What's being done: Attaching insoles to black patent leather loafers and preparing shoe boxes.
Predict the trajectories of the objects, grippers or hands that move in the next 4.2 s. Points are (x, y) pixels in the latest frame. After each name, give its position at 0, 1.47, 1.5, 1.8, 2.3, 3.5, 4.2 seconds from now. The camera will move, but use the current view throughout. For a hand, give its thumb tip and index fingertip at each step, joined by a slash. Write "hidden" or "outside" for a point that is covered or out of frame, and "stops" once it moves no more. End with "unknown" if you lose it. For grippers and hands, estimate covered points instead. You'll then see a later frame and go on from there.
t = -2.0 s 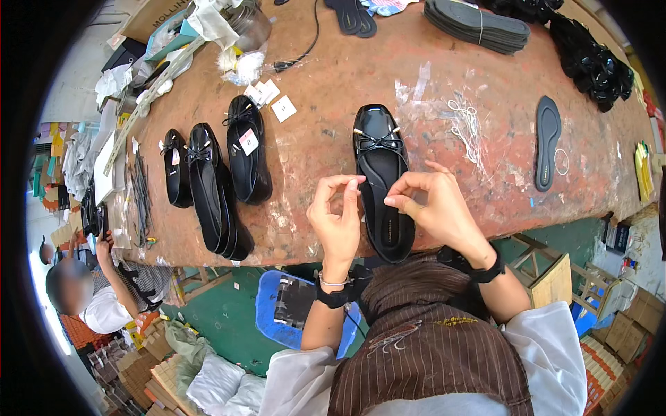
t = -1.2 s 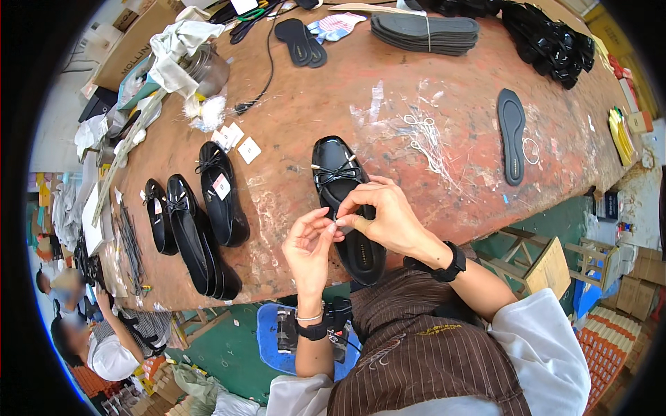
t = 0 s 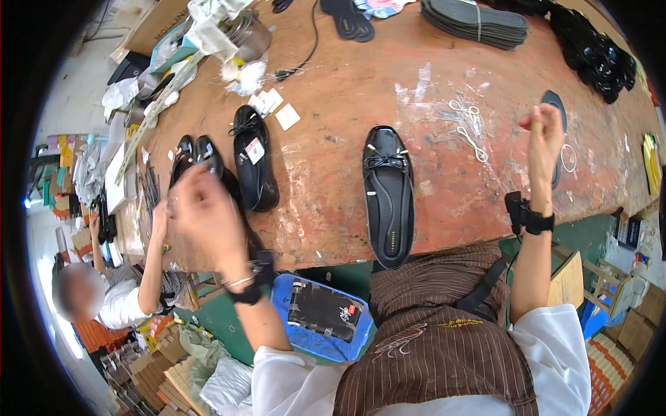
pink and white hang tag: hidden (375, 194) (378, 199) (383, 214) (393, 215) (435, 223) (439, 221)
thin plastic tag fastener: hidden (390, 196) (388, 200) (386, 211) (403, 219) (371, 196) (377, 193)
left hand: (209, 175)/(201, 163) (347, 199)/(343, 189) (357, 213)/(353, 202) (363, 232)/(360, 220) (378, 238)/(382, 229) (365, 208)/(360, 188) (371, 194)/(368, 186)
right hand: (534, 107)/(532, 109) (405, 200)/(410, 197) (392, 207)/(399, 203) (391, 218)/(399, 215) (407, 224)/(399, 228) (378, 201)/(385, 200) (382, 197)/(389, 198)

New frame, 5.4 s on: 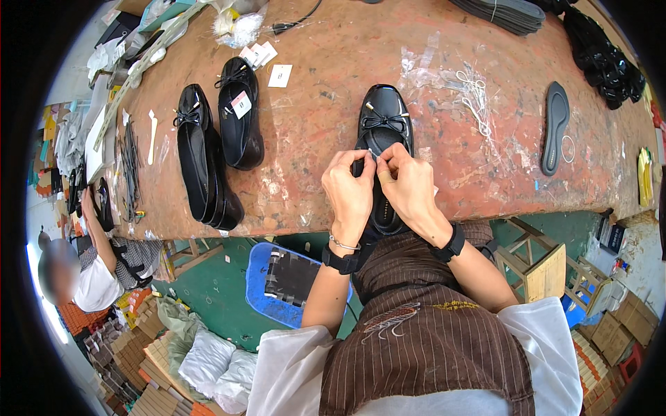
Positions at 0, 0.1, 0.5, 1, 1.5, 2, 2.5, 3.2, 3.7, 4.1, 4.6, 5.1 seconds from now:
black patent loafer with bow: (384, 151) (383, 150) (385, 140) (385, 156) (385, 156) (385, 156) (375, 161) (170, 144) stops
pink and white hang tag: (435, 190) (434, 190) (429, 193) (392, 171) (367, 157) (369, 157) (371, 157) hidden hidden hidden hidden hidden
single dark gray insole: (555, 127) (555, 127) (555, 127) (555, 127) (555, 127) (555, 127) (555, 127) (485, 59) outside stops
banded bundle of gray insoles: (499, 14) (499, 14) (499, 14) (499, 14) (499, 14) (499, 14) (499, 14) (499, 14) (499, 14) (479, 4) (538, 34) (559, 137)
left hand: (367, 155)/(363, 151) (367, 155)/(363, 151) (365, 155)/(363, 147) (352, 148)/(354, 147) (349, 154)/(348, 140) (353, 159)/(350, 141) (361, 191)/(351, 181) (157, 162)/(163, 160) (253, 188)/(218, 173) (346, 195)/(324, 173) (340, 194)/(321, 176) (334, 186)/(321, 170)
right hand: (380, 161)/(387, 162) (380, 161)/(386, 161) (378, 156)/(382, 159) (390, 156)/(384, 157) (369, 152)/(371, 145) (367, 159)/(372, 155) (525, 119)/(533, 119) (503, 78)/(503, 71) (412, 1)/outside (506, 38)/(506, 1) (540, 74)/(550, 55) (548, 224)/(554, 151)

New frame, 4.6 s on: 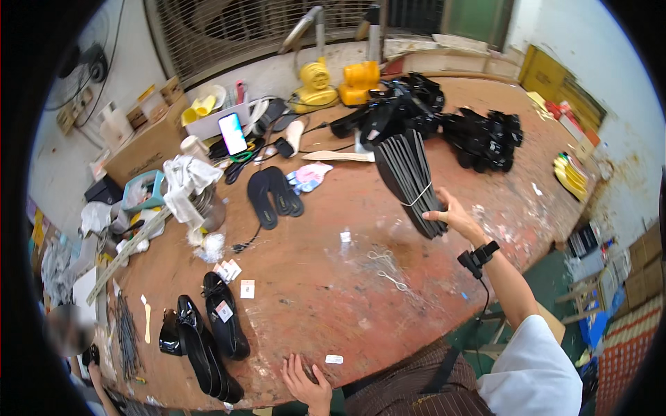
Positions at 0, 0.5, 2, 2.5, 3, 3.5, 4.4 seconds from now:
banded bundle of gray insoles: (412, 185) (442, 263) (533, 194) stops
black patent loafer with tag: (377, 125) (377, 125) (377, 125) (377, 125) (377, 125) (371, 139) (344, 135)
left hand: (314, 367)/(296, 358) (308, 363)/(295, 354) (294, 381)/(285, 362) (352, 296)/(328, 286) (387, 137)/(366, 154) (404, 134)/(380, 125) (383, 129)/(362, 128)
right hand: (424, 217)/(430, 190) (467, 321)/(452, 269) (540, 210)/(549, 195) (522, 184)/(521, 171) (436, 101)/(434, 108) (433, 114)/(421, 112) (410, 110)/(404, 119)

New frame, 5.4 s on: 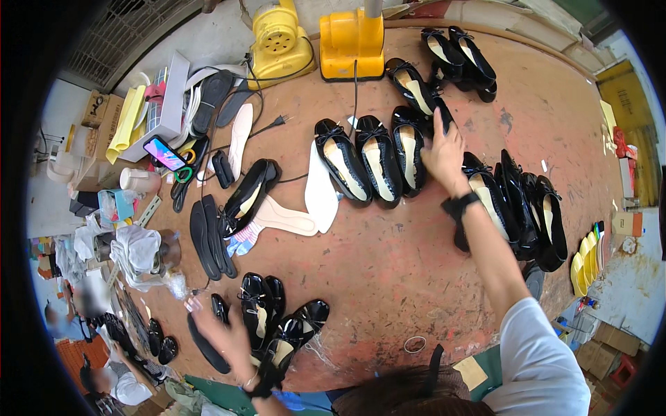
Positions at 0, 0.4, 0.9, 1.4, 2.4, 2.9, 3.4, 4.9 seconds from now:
bunch of three black patent loafers: (377, 160) (368, 161) (259, 292) (250, 342) (257, 326) hidden hidden hidden
black patent loafer with cream lining: (418, 94) (412, 101) (323, 205) (247, 312) hidden hidden hidden hidden
black patent loafer with tag: (249, 197) (249, 197) (249, 197) (239, 211) hidden hidden hidden hidden
left hand: (233, 317)/(204, 295) (393, 205)/(378, 200) (270, 359)/(250, 362) (247, 377)/(227, 367) (324, 384)/(313, 366) (393, 340)/(391, 329) (479, 393)/(482, 389) unknown
right hand: (431, 147)/(439, 110) (422, 145)/(426, 127) (321, 294)/(326, 280) (278, 207)/(268, 190) (364, 413)/(361, 409) outside (336, 410)/(338, 413) outside

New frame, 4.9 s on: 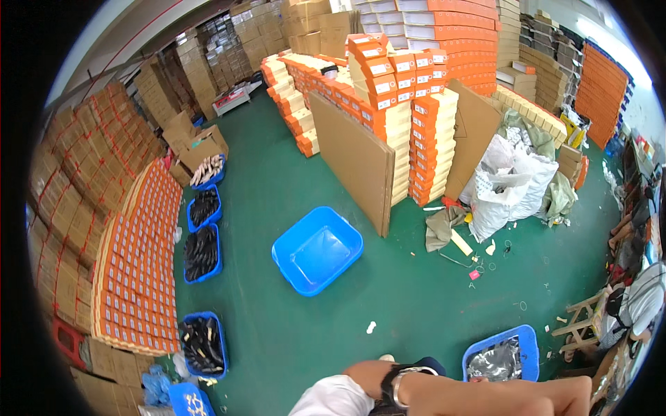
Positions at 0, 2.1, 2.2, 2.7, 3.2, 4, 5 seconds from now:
right hand: (471, 381)/(468, 382) (447, 188)/(446, 194) (425, 188)/(428, 189) (337, 107)/(343, 107) (357, 86)/(371, 83) (357, 84)/(368, 79) (375, 48)/(377, 43)

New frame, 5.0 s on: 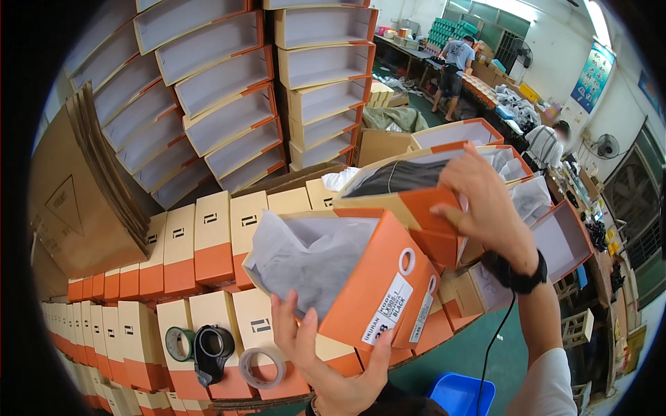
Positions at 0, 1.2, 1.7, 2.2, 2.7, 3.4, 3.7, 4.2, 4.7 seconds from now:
orange shoe box with tissue paper: (338, 270) (362, 263) (351, 256) (351, 256) (351, 256) (351, 256) (351, 256) hidden hidden
orange and cream shoe box: (406, 196) (431, 200) (450, 196) (463, 191) (446, 174) (461, 179) (461, 179) hidden hidden
banded bundle of dark gray insoles: (398, 178) (388, 177) (385, 176) (409, 179) (396, 88) (542, 302) (570, 317) (577, 294) (592, 270)
left hand: (387, 333)/(307, 309) (394, 308)/(339, 275) (484, 235)/(460, 192) (482, 211)/(462, 180) (480, 208)/(459, 172) (555, 358)/(544, 326) (565, 351)/(570, 321) (578, 320)/(576, 294) (596, 281)/(591, 270)
right hand: (443, 210)/(449, 187) (419, 181)/(420, 169) (413, 188)/(405, 157) (421, 198)/(406, 171) (432, 85)/(420, 46) (557, 360)/(584, 326) (577, 349)/(583, 325) (579, 311)/(585, 307) (592, 282)/(599, 282)

